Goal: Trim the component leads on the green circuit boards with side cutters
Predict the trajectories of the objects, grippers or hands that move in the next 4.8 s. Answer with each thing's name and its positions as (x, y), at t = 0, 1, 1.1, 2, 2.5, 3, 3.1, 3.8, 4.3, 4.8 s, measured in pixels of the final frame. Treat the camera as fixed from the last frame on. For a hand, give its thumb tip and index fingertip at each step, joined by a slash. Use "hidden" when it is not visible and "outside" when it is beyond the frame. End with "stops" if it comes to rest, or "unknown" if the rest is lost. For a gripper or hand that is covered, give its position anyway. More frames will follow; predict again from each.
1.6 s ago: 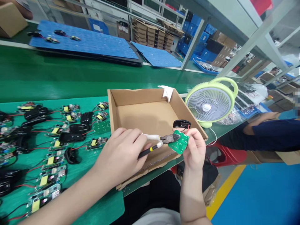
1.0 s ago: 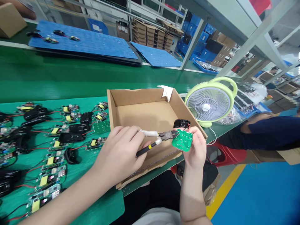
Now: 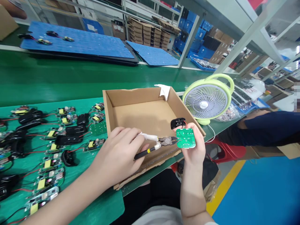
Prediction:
side cutters with taped handles: (157, 143) (157, 142) (157, 142) (157, 142) (158, 143) (157, 144) (157, 144) (155, 139) (156, 138) (153, 135)
green circuit board with wired black cover: (186, 138) (184, 141) (184, 141) (183, 141) (183, 141) (183, 142) (183, 142) (182, 139) (183, 139) (175, 138)
left hand: (138, 145)/(139, 150) (138, 145)/(139, 148) (138, 146)/(139, 148) (137, 145)/(138, 146) (134, 146)/(138, 149) (131, 146)/(136, 152) (131, 146)/(136, 151) (135, 142)/(137, 150) (137, 142)/(139, 145) (137, 140)/(137, 143)
right hand: (194, 126)/(187, 132) (191, 128)/(185, 133) (191, 128)/(184, 134) (189, 128)/(184, 133) (190, 129)/(183, 133) (189, 128)/(183, 135) (189, 128)/(183, 134) (190, 128)/(184, 132) (190, 128)/(185, 132) (186, 133)/(183, 134)

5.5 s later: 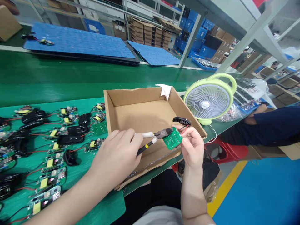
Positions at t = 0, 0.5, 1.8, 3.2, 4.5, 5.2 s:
side cutters with taped handles: (154, 137) (154, 137) (160, 141) stops
green circuit board with wired black cover: (173, 138) (174, 138) (178, 140) (185, 137) (184, 139) (182, 139)
left hand: (134, 142)/(138, 146) (136, 142)/(138, 146) (141, 144)/(142, 145) (142, 143)/(142, 149) (140, 146)/(143, 146) (138, 146)/(142, 146)
right hand: (181, 136)/(181, 137) (183, 137)/(182, 138) (189, 130)/(183, 134) (192, 126)/(186, 131) (190, 127)/(184, 132) (190, 127)/(183, 132)

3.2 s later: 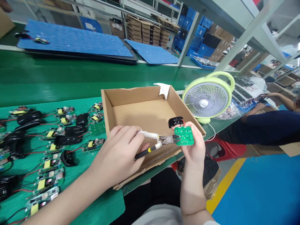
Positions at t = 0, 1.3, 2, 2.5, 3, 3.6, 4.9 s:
side cutters with taped handles: (158, 141) (159, 143) (158, 143) (158, 142) (157, 143) (156, 145) (148, 130)
green circuit board with wired black cover: (184, 136) (182, 138) (181, 138) (180, 138) (180, 139) (179, 139) (168, 122)
left hand: (141, 143)/(141, 148) (138, 146)/(142, 145) (137, 145)/(141, 145) (138, 144)/(141, 147) (134, 145)/(139, 149) (131, 145)/(136, 152) (128, 137)/(134, 140)
right hand: (191, 124)/(185, 129) (189, 126)/(183, 131) (188, 125)/(182, 131) (187, 126)/(181, 130) (188, 126)/(181, 131) (185, 126)/(179, 132) (167, 109)/(169, 115)

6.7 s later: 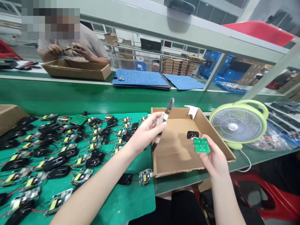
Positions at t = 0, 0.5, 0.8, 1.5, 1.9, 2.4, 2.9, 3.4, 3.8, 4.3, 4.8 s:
side cutters with taped handles: (164, 120) (148, 113) (148, 118) (153, 120) (163, 129) (178, 146) (179, 147) stops
left hand: (169, 123)/(168, 117) (142, 104)/(155, 104) (145, 109)/(155, 111) (152, 112)/(160, 111) (167, 128)/(169, 123) (166, 142)/(170, 147) (167, 142)/(172, 142) (167, 143)/(174, 143) (170, 142)/(173, 144) (173, 141)/(174, 142) (172, 141)/(172, 144)

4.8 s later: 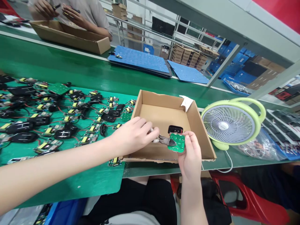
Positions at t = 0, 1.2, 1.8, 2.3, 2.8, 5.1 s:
side cutters with taped handles: (156, 138) (158, 127) (160, 126) (148, 132) (150, 129) (131, 140)
green circuit board with wired black cover: (177, 142) (177, 135) (201, 144) (199, 157) (209, 173) hidden
left hand: (151, 128)/(151, 131) (149, 126)/(152, 128) (174, 119)/(169, 128) (155, 122)/(159, 128) (163, 124)/(161, 125) (91, 133)/(133, 112)
right hand: (185, 134)/(182, 136) (185, 128)/(183, 131) (213, 139)/(205, 138) (213, 150)/(206, 149) (221, 161)/(214, 161) unknown

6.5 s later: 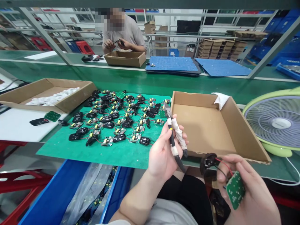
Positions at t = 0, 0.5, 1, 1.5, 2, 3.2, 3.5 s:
side cutters with taped handles: (174, 133) (178, 132) (174, 133) (176, 149) (174, 143) (174, 136) (178, 141)
green circuit board with wired black cover: (235, 189) (244, 172) (220, 146) (211, 148) (208, 147) (213, 144) (213, 146)
left hand: (172, 127)/(175, 116) (180, 124)/(172, 115) (178, 137)/(170, 115) (171, 156)/(181, 139) (173, 145)/(171, 146) (170, 139)/(170, 140) (173, 142)/(170, 145)
right hand: (235, 163)/(225, 161) (246, 155)/(239, 150) (232, 145)/(227, 133) (222, 150)/(220, 137) (219, 149)/(216, 136) (225, 145)/(220, 137) (220, 150)/(222, 140)

